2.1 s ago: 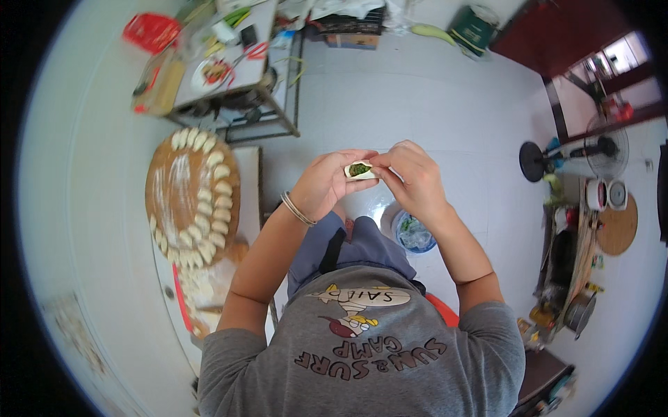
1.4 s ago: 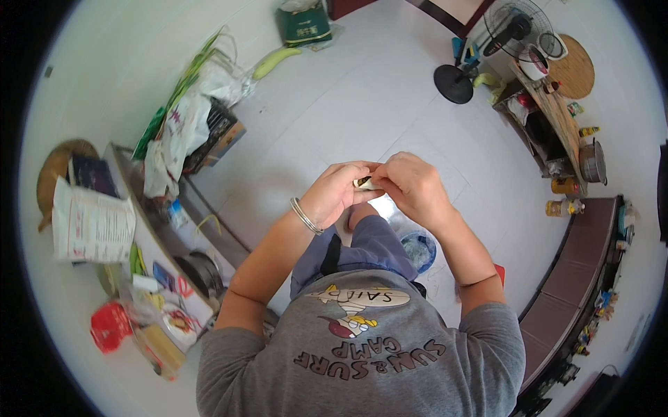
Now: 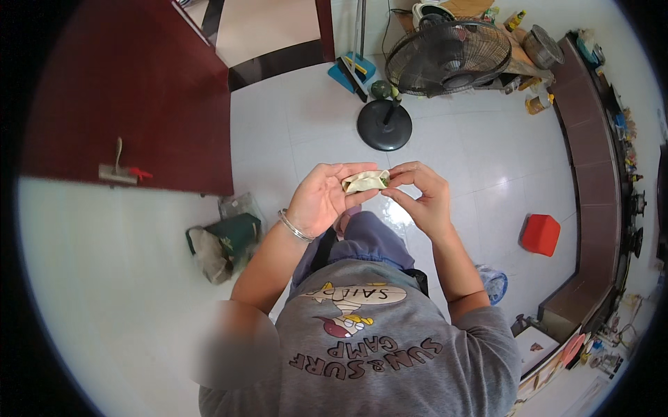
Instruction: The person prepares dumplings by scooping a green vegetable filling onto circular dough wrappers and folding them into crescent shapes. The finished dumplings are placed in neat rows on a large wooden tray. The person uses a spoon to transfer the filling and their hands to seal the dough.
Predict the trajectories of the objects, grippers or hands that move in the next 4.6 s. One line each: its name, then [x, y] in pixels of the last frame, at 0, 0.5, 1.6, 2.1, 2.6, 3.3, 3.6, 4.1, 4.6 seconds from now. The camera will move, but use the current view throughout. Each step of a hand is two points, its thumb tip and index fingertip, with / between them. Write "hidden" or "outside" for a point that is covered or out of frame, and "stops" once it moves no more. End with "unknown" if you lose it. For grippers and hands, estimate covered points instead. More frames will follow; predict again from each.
pale crescent dumpling: [365, 181] [353, 68] [395, 25] [405, 32] [450, 56] [513, 225] [515, 299] [531, 351] [526, 390]
left hand: [338, 163]/[374, 167] [340, 50]/[365, 67] [391, 10]/[409, 31] [403, 17]/[418, 38] [454, 36]/[464, 64] [528, 212]/[513, 237] [531, 292]/[512, 306] [541, 348]/[527, 356] [534, 388]/[522, 393]
right hand: [386, 192]/[393, 183] [365, 77]/[372, 72] [405, 33]/[414, 33] [415, 41]/[423, 41] [454, 70]/[463, 72] [504, 243]/[511, 246] [509, 313]/[512, 317] [526, 360]/[523, 363] [521, 396]/[520, 398]

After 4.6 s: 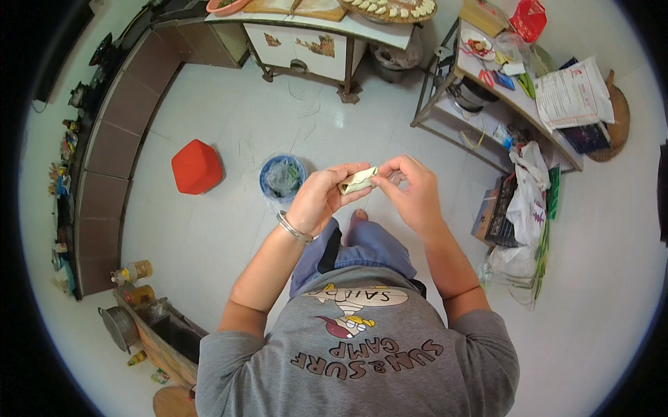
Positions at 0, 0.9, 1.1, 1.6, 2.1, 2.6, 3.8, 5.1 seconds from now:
pale crescent dumpling: [358, 181] [322, 20] [310, 2] outside outside outside outside outside
left hand: [342, 171]/[368, 169] [314, 16]/[330, 22] outside/[318, 3] outside outside outside outside outside
right hand: [376, 176]/[381, 172] [332, 16]/[333, 12] outside outside outside outside outside outside

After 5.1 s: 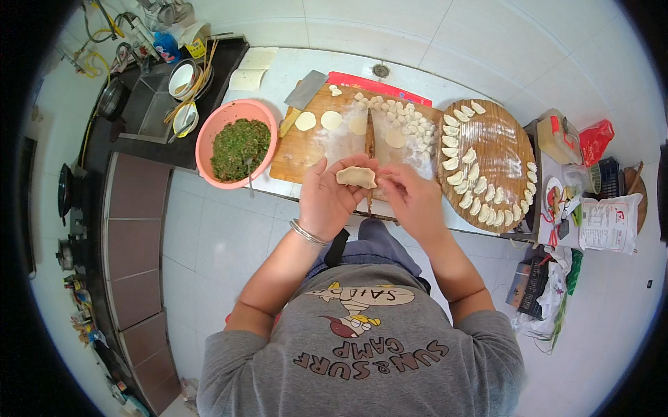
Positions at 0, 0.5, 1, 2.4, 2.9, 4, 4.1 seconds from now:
pale crescent dumpling: [356, 177] [363, 180] [363, 179] [386, 189] [387, 194] [459, 210] [460, 207]
left hand: [322, 156]/[365, 156] [334, 156]/[375, 159] [336, 155]/[374, 160] [371, 158]/[403, 171] [375, 161]/[405, 177] [464, 177]/[474, 201] [466, 176]/[475, 199]
right hand: [383, 183]/[385, 176] [381, 186]/[384, 180] [391, 183]/[385, 176] [404, 189]/[399, 184] [406, 189]/[402, 181] [473, 204]/[469, 193] [473, 202]/[470, 190]

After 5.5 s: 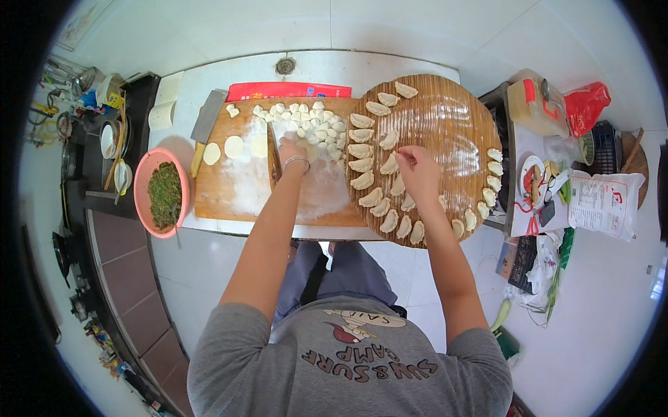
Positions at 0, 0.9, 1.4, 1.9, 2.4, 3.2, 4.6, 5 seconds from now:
round dough wrapper: hidden [188, 255] [172, 266] [174, 258] [164, 240] [153, 218] [155, 222] [153, 223]
metal spoon: [176, 229] [176, 229] [167, 216] [172, 213] [172, 201] [159, 206] [158, 215] [157, 202]
left hand: [301, 148]/[291, 145] [188, 253]/[191, 243] [170, 267]/[175, 255] [172, 259]/[176, 249] [160, 241]/[165, 230] [143, 218]/[154, 204] stops
right hand: [399, 155]/[402, 152] [203, 230]/[194, 221] [177, 220]/[174, 217] [174, 221]/[174, 219] [177, 190]/[176, 193] [173, 197]/[169, 197] [168, 203]/[166, 208] [170, 189]/[165, 192]

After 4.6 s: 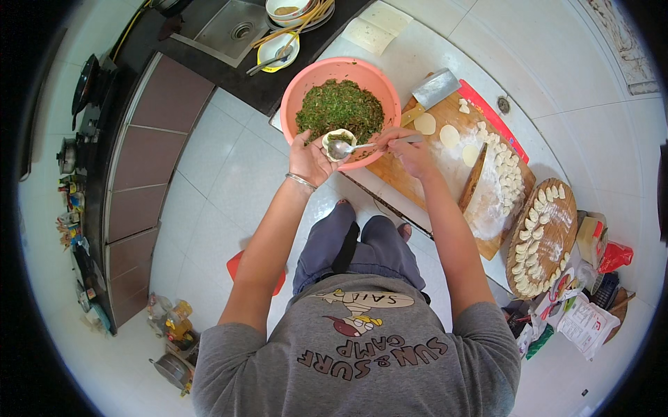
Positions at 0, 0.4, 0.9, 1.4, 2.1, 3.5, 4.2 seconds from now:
round dough wrapper: [339, 145] [337, 145] [337, 141] [333, 140] [388, 163] [508, 252] [518, 251]
metal spoon: [367, 145] [376, 131] [377, 126] [380, 125] hidden hidden hidden
left hand: [310, 128]/[341, 128] [307, 128]/[338, 126] [307, 127]/[338, 124] [300, 128]/[333, 124] [354, 144]/[392, 145] [515, 236]/[516, 237] [516, 234]/[519, 236]
right hand: [391, 143]/[381, 145] [405, 133]/[395, 130] [408, 128]/[399, 126] [413, 128]/[403, 125] [427, 178]/[435, 165] [516, 258]/[520, 256] [531, 257]/[539, 252]

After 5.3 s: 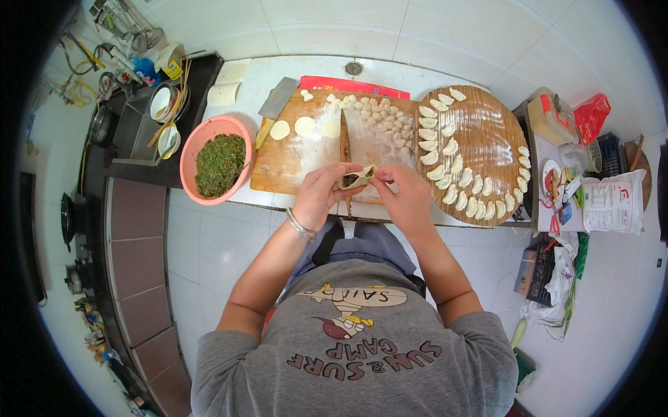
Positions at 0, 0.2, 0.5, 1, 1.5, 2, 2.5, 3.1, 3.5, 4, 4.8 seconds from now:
round dough wrapper: [357, 178] [357, 178] [357, 179] [358, 180] [359, 184] [361, 184] [358, 184] [362, 170] [366, 169] stops
left hand: [337, 167]/[357, 167] [337, 166]/[357, 167] [338, 166]/[358, 167] [343, 167]/[361, 169] [347, 171]/[364, 172] [348, 171]/[366, 172] [349, 170]/[366, 172] [339, 157]/[364, 155] [343, 158]/[373, 152] [350, 163]/[374, 154] [355, 166]/[375, 158]

